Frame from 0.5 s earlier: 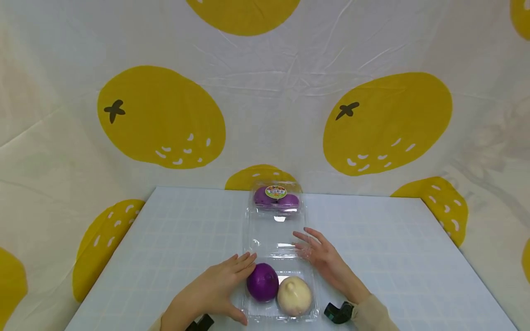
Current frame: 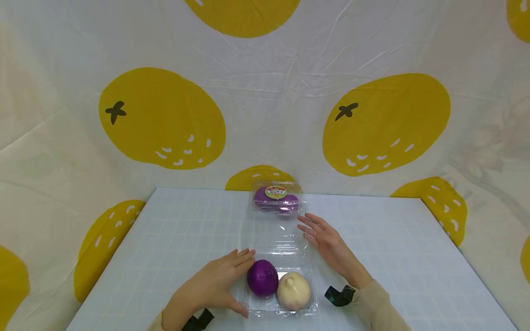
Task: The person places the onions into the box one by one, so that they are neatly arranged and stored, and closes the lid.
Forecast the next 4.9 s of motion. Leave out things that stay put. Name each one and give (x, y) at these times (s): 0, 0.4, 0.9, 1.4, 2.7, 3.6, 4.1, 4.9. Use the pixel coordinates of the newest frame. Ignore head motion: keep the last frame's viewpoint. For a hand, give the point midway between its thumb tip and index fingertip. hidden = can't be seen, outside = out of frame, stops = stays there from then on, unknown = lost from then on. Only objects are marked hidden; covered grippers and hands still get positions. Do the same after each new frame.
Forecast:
clear plastic clamshell box with a purple and a white onion: (278, 268) (277, 266) (278, 266) (279, 275) (280, 283) (280, 283) (281, 281) (280, 270)
left hand: (250, 288) (241, 230) (230, 216) (225, 230) (238, 291) (247, 319) (247, 317) (250, 303)
right hand: (309, 224) (313, 214) (316, 215) (320, 238) (319, 289) (313, 320) (315, 321) (312, 304)

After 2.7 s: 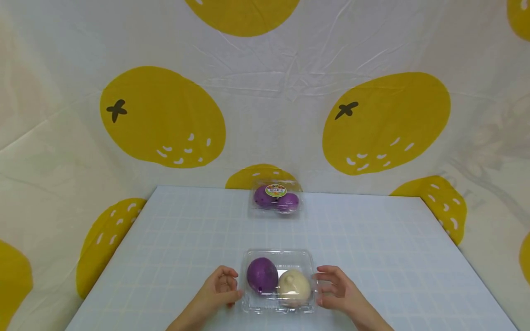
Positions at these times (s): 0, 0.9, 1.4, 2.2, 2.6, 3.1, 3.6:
clear plastic clamshell box with a purple and a white onion: (279, 280) (279, 281) (280, 279) (279, 268) (278, 257) (278, 244) (278, 235)
left hand: (238, 288) (247, 316) (247, 314) (250, 300) (249, 286) (251, 270) (252, 258)
right hand: (317, 287) (311, 317) (314, 317) (310, 301) (308, 287) (306, 272) (304, 259)

